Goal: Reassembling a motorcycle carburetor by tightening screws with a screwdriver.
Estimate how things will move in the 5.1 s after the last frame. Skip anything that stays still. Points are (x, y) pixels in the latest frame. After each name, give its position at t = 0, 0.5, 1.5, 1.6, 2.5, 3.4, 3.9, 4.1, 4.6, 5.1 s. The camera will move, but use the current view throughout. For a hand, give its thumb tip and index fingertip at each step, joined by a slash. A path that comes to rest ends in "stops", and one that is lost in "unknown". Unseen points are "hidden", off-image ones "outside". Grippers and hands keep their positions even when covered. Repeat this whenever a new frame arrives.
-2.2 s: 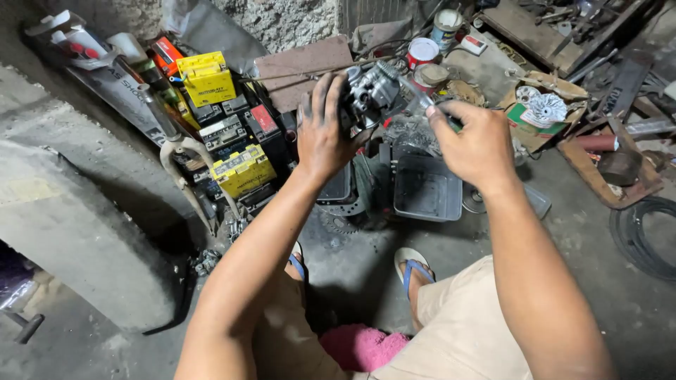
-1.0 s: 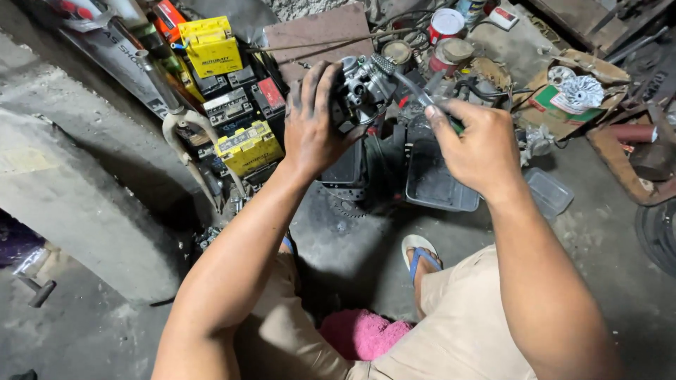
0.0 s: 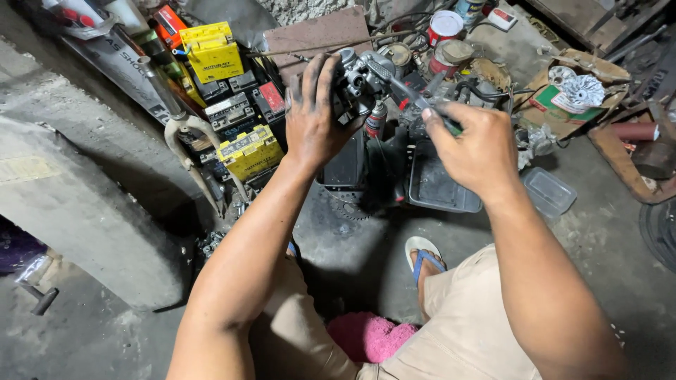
silver metal carburetor: (357, 82) (356, 81) (357, 79) (358, 78) (357, 78) (345, 87) (340, 88) (335, 86) stops
green-handled toothbrush: (416, 98) (419, 94) (424, 92) (429, 89) (423, 95) (413, 104) (410, 103) (415, 96) (411, 102) (408, 103)
left hand: (365, 116)/(333, 58) (367, 118)/(331, 58) (362, 112)/(342, 57) (346, 107)/(341, 57) (365, 112)/(340, 57) (360, 118)/(309, 69) (360, 109)/(314, 76) (355, 106)/(311, 79) (349, 103)/(309, 80) (352, 105)/(303, 85)
right hand: (429, 114)/(431, 113) (432, 110)/(433, 107) (439, 112)/(443, 117) (443, 110)/(444, 109) (435, 113)/(437, 115) (424, 116)/(429, 107) (421, 118)/(421, 111) (424, 114)/(424, 110) (420, 117)/(422, 111) (421, 117)/(428, 108)

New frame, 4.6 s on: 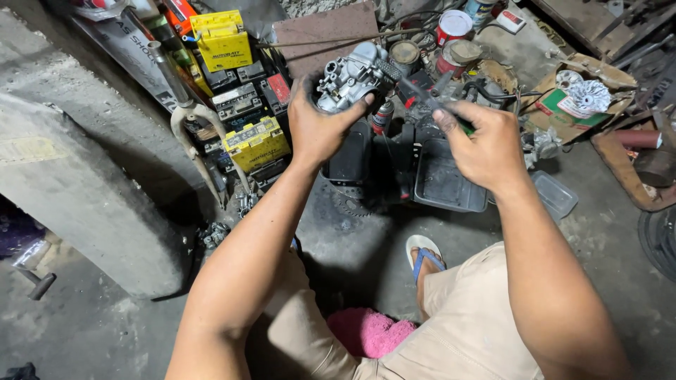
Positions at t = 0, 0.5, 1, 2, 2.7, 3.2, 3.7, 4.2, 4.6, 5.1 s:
green-handled toothbrush: (428, 99) (425, 100) (428, 93) (421, 99) (408, 113) (405, 113) (382, 127) (380, 120) (418, 78) (382, 89)
left hand: (367, 97)/(326, 72) (369, 99)/(318, 77) (372, 99)/(318, 77) (374, 106)/(323, 73) (374, 116)/(329, 66) (374, 116)/(327, 62) (373, 110)/(317, 59) (375, 116)/(325, 58) (367, 93)/(319, 72) (360, 84)/(338, 91)
right hand: (437, 114)/(438, 108) (438, 114)/(445, 106) (437, 105)/(443, 102) (431, 113)/(435, 112) (423, 126)/(435, 119) (419, 127)/(430, 119) (393, 144)/(399, 138) (391, 138)/(399, 131) (430, 109)/(430, 101) (364, 133)/(382, 125)

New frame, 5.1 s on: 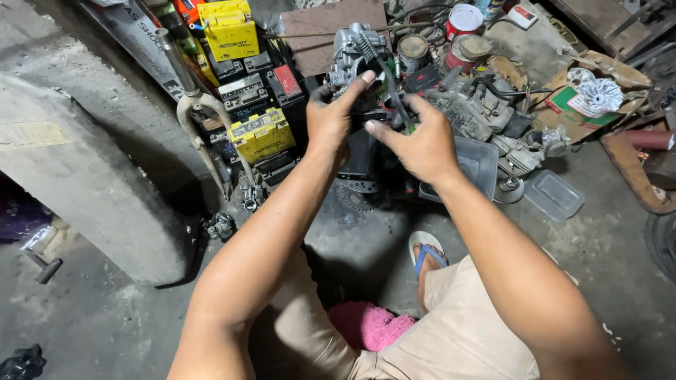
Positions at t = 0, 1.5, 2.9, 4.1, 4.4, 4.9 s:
silver metal carburetor: (356, 63) (383, 103) (342, 65) (346, 63) (346, 60) (336, 62)
green-handled toothbrush: (390, 81) (439, 66) (422, 73) (405, 84) (409, 85) (421, 87)
left hand: (368, 75)/(345, 83) (380, 147)/(366, 53) (343, 104)/(310, 36) (304, 98)/(336, 42) (297, 97)/(333, 39) (339, 104)/(300, 39)
right hand: (370, 125)/(388, 118) (421, 95)/(432, 110) (440, 95)/(436, 83) (419, 111)/(417, 91) (427, 115)/(425, 94) (438, 105)/(432, 94)

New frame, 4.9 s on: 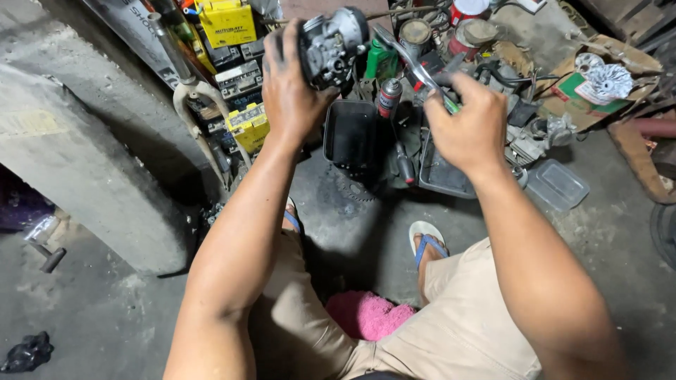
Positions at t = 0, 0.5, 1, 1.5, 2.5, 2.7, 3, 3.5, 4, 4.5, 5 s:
silver metal carburetor: (332, 46) (330, 61) (334, 61) (328, 57) (338, 53) (344, 54) (353, 53) (367, 52) (363, 46) (360, 50) (358, 48)
green-handled toothbrush: (418, 71) (378, 128) (384, 130) (425, 50) (393, 74) (398, 62) (404, 63) (419, 59) (409, 66) (404, 71) (407, 64)
left hand: (335, 90)/(293, 22) (343, 98)/(295, 36) (345, 97)/(299, 36) (343, 91)/(292, 38) (352, 89)/(300, 32) (355, 93)/(304, 27) (358, 97)/(317, 26) (370, 94)/(334, 21) (366, 89)/(324, 18) (361, 94)/(325, 19) (365, 89)/(319, 21)
right hand: (436, 90)/(430, 79) (384, 136)/(388, 134) (389, 133)/(392, 130) (436, 75)/(436, 73) (399, 90)/(403, 88) (404, 82)/(409, 84) (409, 82)/(412, 86) (427, 79)/(430, 77) (421, 83)/(425, 76) (415, 86)/(421, 79) (415, 81)/(423, 72)

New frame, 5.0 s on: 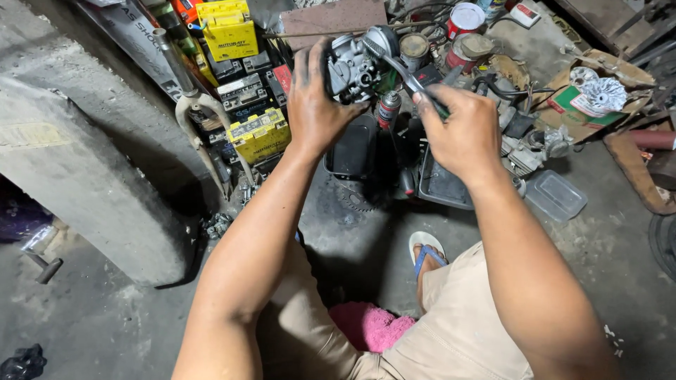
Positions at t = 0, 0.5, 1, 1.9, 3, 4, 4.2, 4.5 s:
silver metal carburetor: (360, 64) (361, 64) (364, 66) (367, 68) (363, 72) (341, 61) (343, 62) (330, 58)
green-handled toothbrush: (409, 80) (417, 84) (422, 84) (405, 87) (407, 82) (403, 86) stops
left hand: (367, 103)/(322, 38) (364, 108)/(324, 40) (366, 110)/(328, 39) (365, 113)/(330, 42) (365, 117)/(329, 44) (363, 87)/(305, 53) (364, 89)/(309, 51) (351, 79)/(311, 61)
right hand: (417, 97)/(424, 89) (428, 100)/(428, 94) (434, 100)/(437, 92) (417, 101)/(422, 99) stops

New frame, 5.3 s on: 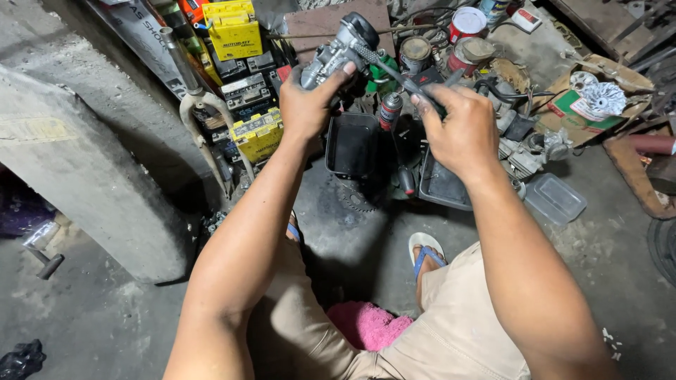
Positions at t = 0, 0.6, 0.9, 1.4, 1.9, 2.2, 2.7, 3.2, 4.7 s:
green-handled toothbrush: (405, 81) (410, 80) (408, 80) (418, 76) (402, 78) (407, 76) (406, 73) (406, 73) (410, 79)
left hand: (347, 71)/(321, 69) (342, 69)/(315, 70) (340, 69)/(320, 71) (327, 58)/(314, 66) (331, 61)/(333, 67) (329, 59)/(335, 70) (336, 64)/(335, 88) (341, 69)/(337, 77) (325, 58)/(325, 88)

